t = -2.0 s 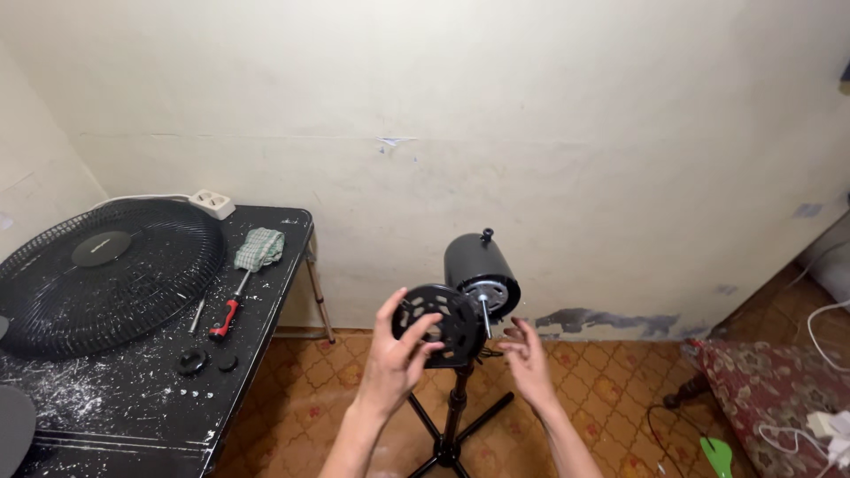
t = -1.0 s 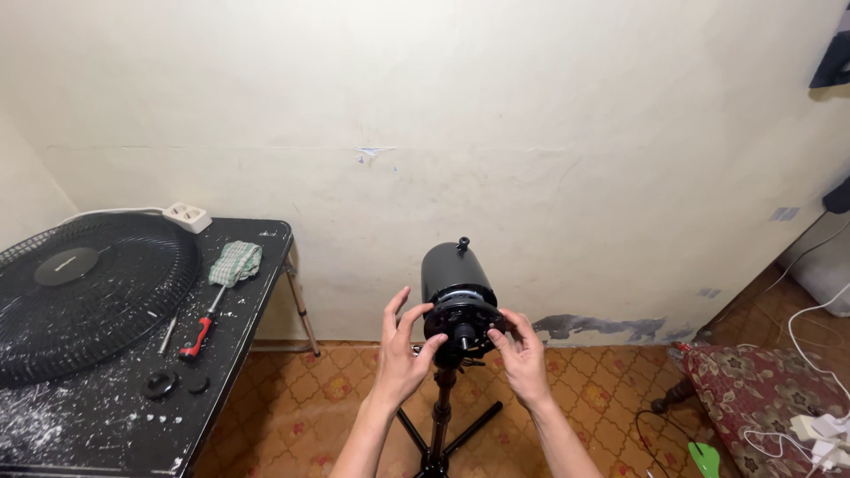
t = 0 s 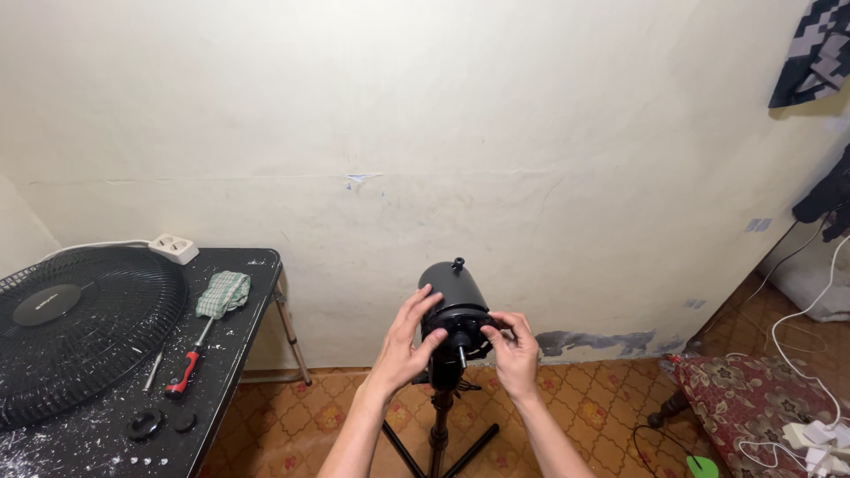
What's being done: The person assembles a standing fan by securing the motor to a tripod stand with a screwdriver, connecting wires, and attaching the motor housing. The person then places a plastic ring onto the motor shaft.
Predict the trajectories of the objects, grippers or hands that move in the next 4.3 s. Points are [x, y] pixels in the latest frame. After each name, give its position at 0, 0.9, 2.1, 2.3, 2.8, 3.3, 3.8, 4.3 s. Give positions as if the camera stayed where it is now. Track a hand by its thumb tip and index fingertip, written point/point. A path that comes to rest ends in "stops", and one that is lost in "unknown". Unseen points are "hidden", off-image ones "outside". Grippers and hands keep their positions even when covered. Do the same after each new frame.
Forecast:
left hand: [444, 333]/[436, 294] [450, 338]/[439, 288] [457, 335]/[442, 293] [457, 335]/[438, 296] [450, 342]/[423, 306] [444, 328]/[434, 302] [435, 321]/[437, 301] [434, 315]/[443, 299]

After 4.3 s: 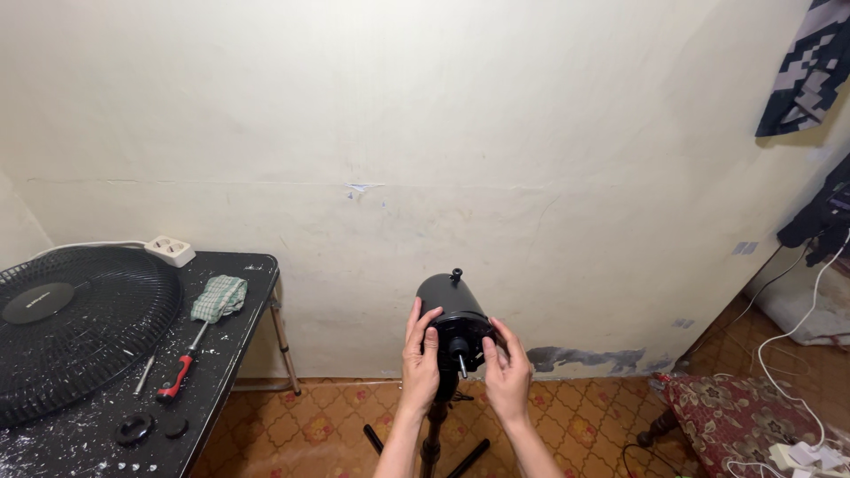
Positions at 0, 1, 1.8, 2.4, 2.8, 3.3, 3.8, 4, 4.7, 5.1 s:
round black vented motor cover: [458, 343] [474, 350] [466, 329] [459, 336] [451, 348] [456, 346] [454, 351] [451, 347] stops
black fan motor on stand: [450, 316] [463, 326] [458, 320] [452, 321] [445, 331] [449, 328] [447, 332] stops
left hand: [431, 326]/[440, 310] [448, 343]/[438, 317] [445, 348]/[443, 292] [421, 285]/[427, 279] [430, 287]/[441, 286] [421, 286]/[439, 283] [415, 292]/[435, 288] [414, 292]/[435, 289] [419, 286]/[446, 285] [420, 288]/[440, 286]
right hand: [488, 340]/[492, 319] [485, 343]/[485, 288] [477, 344]/[476, 299] [474, 371]/[479, 347] [461, 372]/[463, 357] [446, 381]/[452, 370] [441, 379]/[453, 367] [447, 385]/[466, 360] [416, 338]/[424, 310] [429, 327]/[434, 309]

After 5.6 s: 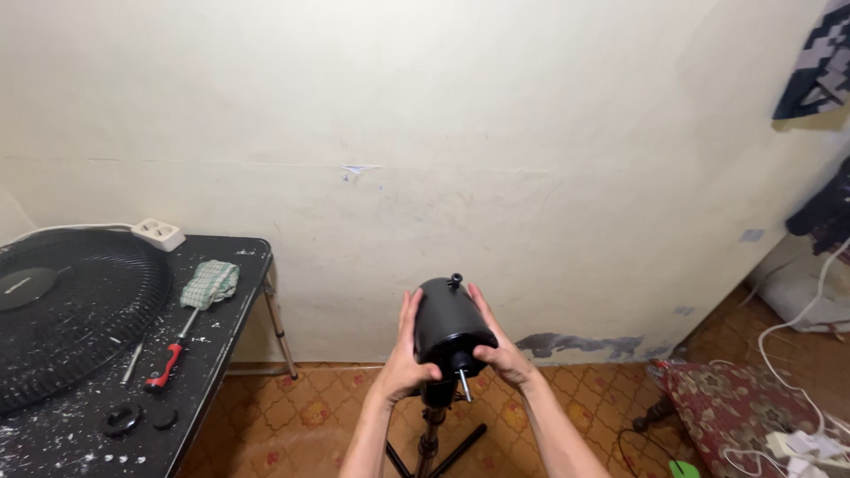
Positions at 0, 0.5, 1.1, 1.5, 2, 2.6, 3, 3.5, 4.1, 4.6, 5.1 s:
round black vented motor cover: [460, 358] [461, 364] [453, 354] [459, 352] [451, 353] [453, 389] [453, 389] [453, 389] [456, 331] stops
black fan motor on stand: [449, 335] [452, 339] [445, 332] [451, 331] [447, 334] [440, 375] [440, 375] [440, 375] [448, 322] [442, 326] [450, 328]
left hand: [434, 370]/[417, 288] [438, 372]/[415, 302] [459, 374]/[439, 344] [439, 385]/[397, 320] [441, 348]/[429, 300] [267, 426]/[268, 418] outside/[192, 465] [451, 380]/[407, 320] [476, 376]/[449, 334] [470, 386]/[428, 330] [408, 387]/[402, 368]
right hand: [478, 352]/[472, 285] [483, 346]/[482, 295] [462, 365]/[453, 368] [437, 381]/[436, 371] [434, 366]/[437, 355] [441, 415]/[441, 406] [470, 443]/[471, 433] [468, 332]/[470, 292] [429, 303]/[439, 282] [468, 287]/[458, 264] [490, 368]/[487, 354]

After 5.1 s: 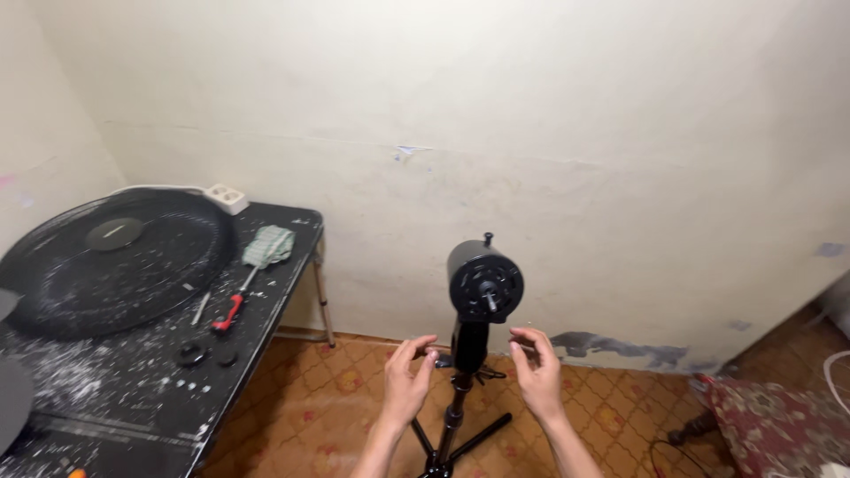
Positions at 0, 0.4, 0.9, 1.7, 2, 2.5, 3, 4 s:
short orange-red screwdriver: [77, 473] [77, 473] outside [319, 419] [361, 409] [487, 375] [510, 389] [560, 299]
small silver screw: [166, 381] [166, 381] [166, 381] [166, 381] [166, 381] [166, 381] [171, 388] [398, 279]
left hand: [437, 353]/[432, 337] [286, 376]/[289, 367] [111, 474]/outside [329, 413]/[327, 406] [358, 410]/[357, 403] [175, 387]/[182, 374] [173, 385]/[174, 383] [388, 270]/[396, 273]
right hand: [514, 345]/[512, 333] [493, 367]/[489, 361] [444, 393]/[438, 387] [369, 440]/[364, 406] [379, 417]/[374, 389] [489, 381]/[481, 366] [508, 381]/[504, 367] [536, 303]/[543, 297]

